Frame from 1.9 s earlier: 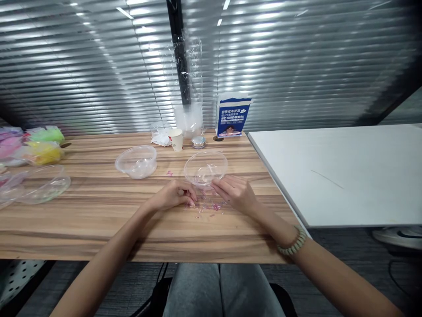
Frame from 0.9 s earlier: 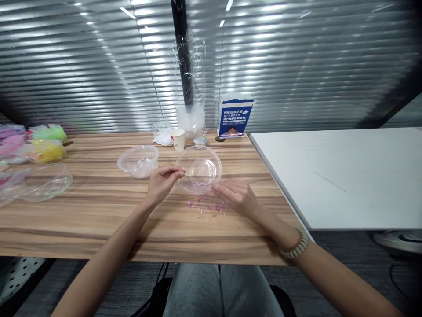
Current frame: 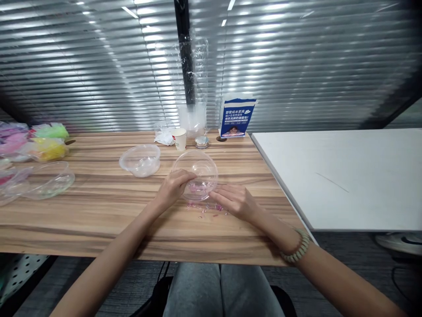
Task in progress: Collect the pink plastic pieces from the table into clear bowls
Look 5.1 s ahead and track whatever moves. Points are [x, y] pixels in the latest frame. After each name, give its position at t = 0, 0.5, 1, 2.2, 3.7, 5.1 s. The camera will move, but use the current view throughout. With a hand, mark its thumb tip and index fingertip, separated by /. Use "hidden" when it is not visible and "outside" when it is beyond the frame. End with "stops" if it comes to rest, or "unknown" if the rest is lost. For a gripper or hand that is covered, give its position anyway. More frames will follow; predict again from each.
clear round plastic bowl: [194, 174] [201, 170] [214, 162] stops
left hand: [190, 179]/[197, 179] [184, 171]/[186, 175] [192, 200]/[195, 203] [192, 198]/[194, 203] [188, 211]/[190, 205] [189, 194]/[190, 196]
right hand: [217, 197]/[209, 196] [218, 191]/[213, 190] [223, 181]/[222, 179] stops

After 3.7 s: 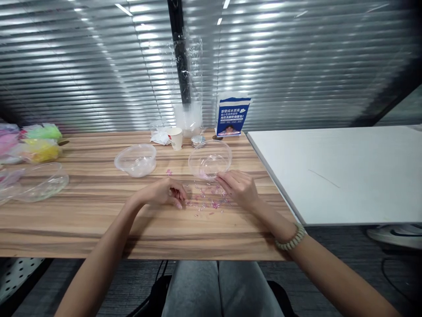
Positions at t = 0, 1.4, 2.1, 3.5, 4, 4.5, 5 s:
clear round plastic bowl: [210, 161] [208, 161] [209, 162] [208, 162] [204, 166] [199, 169] [202, 166]
left hand: [185, 209]/[187, 204] [185, 192]/[187, 194] [189, 196]/[191, 196] [193, 199]/[193, 203] [189, 178]/[190, 181] [192, 184]/[199, 183] [194, 187]/[197, 187]
right hand: [219, 180]/[217, 177] [217, 181]/[215, 179] [217, 182]/[215, 181] [217, 181]/[215, 181] [215, 186]/[212, 184] [213, 191]/[206, 191] [214, 188]/[212, 189]

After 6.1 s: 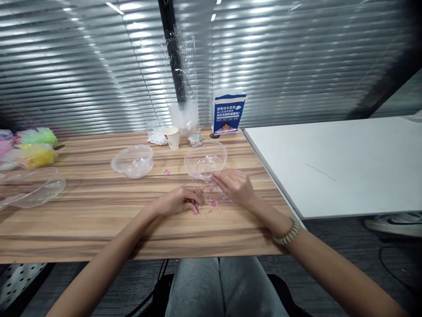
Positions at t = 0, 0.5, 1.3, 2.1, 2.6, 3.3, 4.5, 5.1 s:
clear round plastic bowl: [205, 160] [205, 160] [205, 161] [204, 161] [204, 161] [218, 155] [215, 158] [215, 159]
left hand: [201, 210]/[204, 212] [202, 210]/[200, 213] [202, 205]/[199, 212] [192, 190]/[193, 194] [199, 169]/[202, 170] [195, 178]/[195, 180] [198, 177]/[201, 180] [198, 181]/[204, 184]
right hand: [215, 180]/[212, 177] [215, 179]/[212, 177] [216, 180]/[211, 179] [214, 180]/[212, 179] [215, 181]/[210, 180] [222, 169]/[221, 167] [220, 170]/[218, 170] [219, 173]/[219, 169]

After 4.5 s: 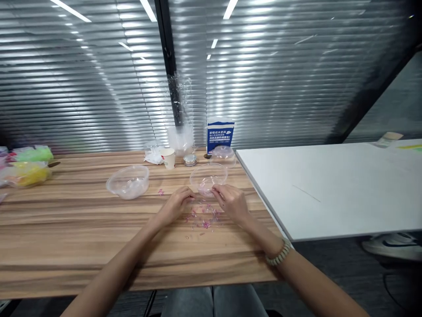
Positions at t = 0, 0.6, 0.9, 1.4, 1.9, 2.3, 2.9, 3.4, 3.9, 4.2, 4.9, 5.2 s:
clear round plastic bowl: [208, 180] [209, 180] [210, 181] [210, 180] [209, 180] [209, 180] [205, 181] [194, 185] [214, 174] [214, 176] [212, 178] [211, 178]
left hand: [192, 198]/[195, 201] [193, 202]/[198, 205] [197, 206]/[200, 207] [199, 207]/[203, 209] [195, 205]/[200, 210] [192, 210]/[199, 207] [189, 190]/[195, 194] [191, 193]/[194, 193] [195, 195]/[199, 194] [200, 202]/[204, 204] [198, 201]/[201, 201] [197, 200]/[202, 202]
right hand: [213, 191]/[212, 191] [213, 194]/[213, 190] [212, 194]/[213, 192] [213, 194]/[213, 193] [213, 194]/[214, 193] [213, 194]/[213, 193] [210, 196]/[211, 195] [206, 204]/[202, 203] [218, 187]/[217, 184] [219, 187]/[217, 183] [218, 189]/[216, 186] [217, 189]/[215, 187]

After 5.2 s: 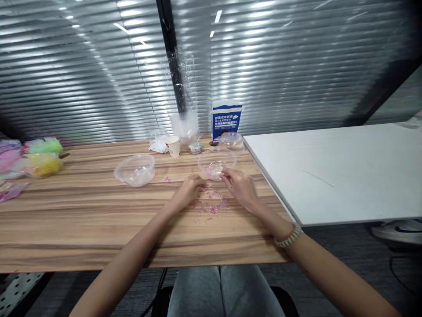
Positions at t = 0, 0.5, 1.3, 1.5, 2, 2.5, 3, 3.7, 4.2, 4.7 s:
clear round plastic bowl: [217, 165] [216, 165] [217, 163] [217, 164] [216, 164] [205, 164] [214, 160] [213, 162] [211, 163] [222, 159]
left hand: [203, 187]/[207, 188] [204, 187]/[207, 189] [223, 223]/[228, 227] [227, 238]/[235, 236] [222, 225]/[234, 229] [208, 174]/[209, 176] [212, 221]/[210, 230] [203, 167]/[204, 170] [208, 175]/[210, 175] [206, 194]/[210, 198]
right hand: [223, 176]/[221, 173] [223, 176]/[220, 173] [224, 175]/[221, 171] [223, 175]/[221, 172] [222, 175]/[220, 173] [217, 184]/[212, 181] [222, 176]/[220, 175] [220, 178]/[218, 176] [219, 179]/[218, 177] [228, 172]/[226, 170]

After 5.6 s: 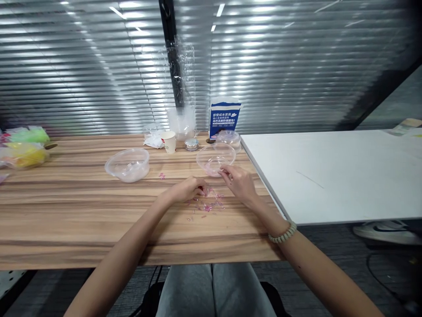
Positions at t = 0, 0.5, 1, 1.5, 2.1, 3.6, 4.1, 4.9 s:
clear round plastic bowl: [216, 159] [207, 162] [202, 164] [201, 165] [204, 163] [214, 159] [206, 162] [201, 164]
left hand: [199, 191]/[205, 196] [202, 176]/[204, 178] [202, 171]/[200, 171] [199, 169]/[198, 169] [203, 173]/[207, 170] [206, 180]/[209, 182] [203, 170]/[202, 169] [196, 169]/[201, 171]
right hand: [222, 172]/[219, 170] [216, 178]/[214, 176] [213, 182]/[209, 181] [213, 183]/[209, 181] [214, 180]/[212, 178] [220, 173]/[218, 171] [215, 179]/[213, 177] [213, 182]/[209, 181]

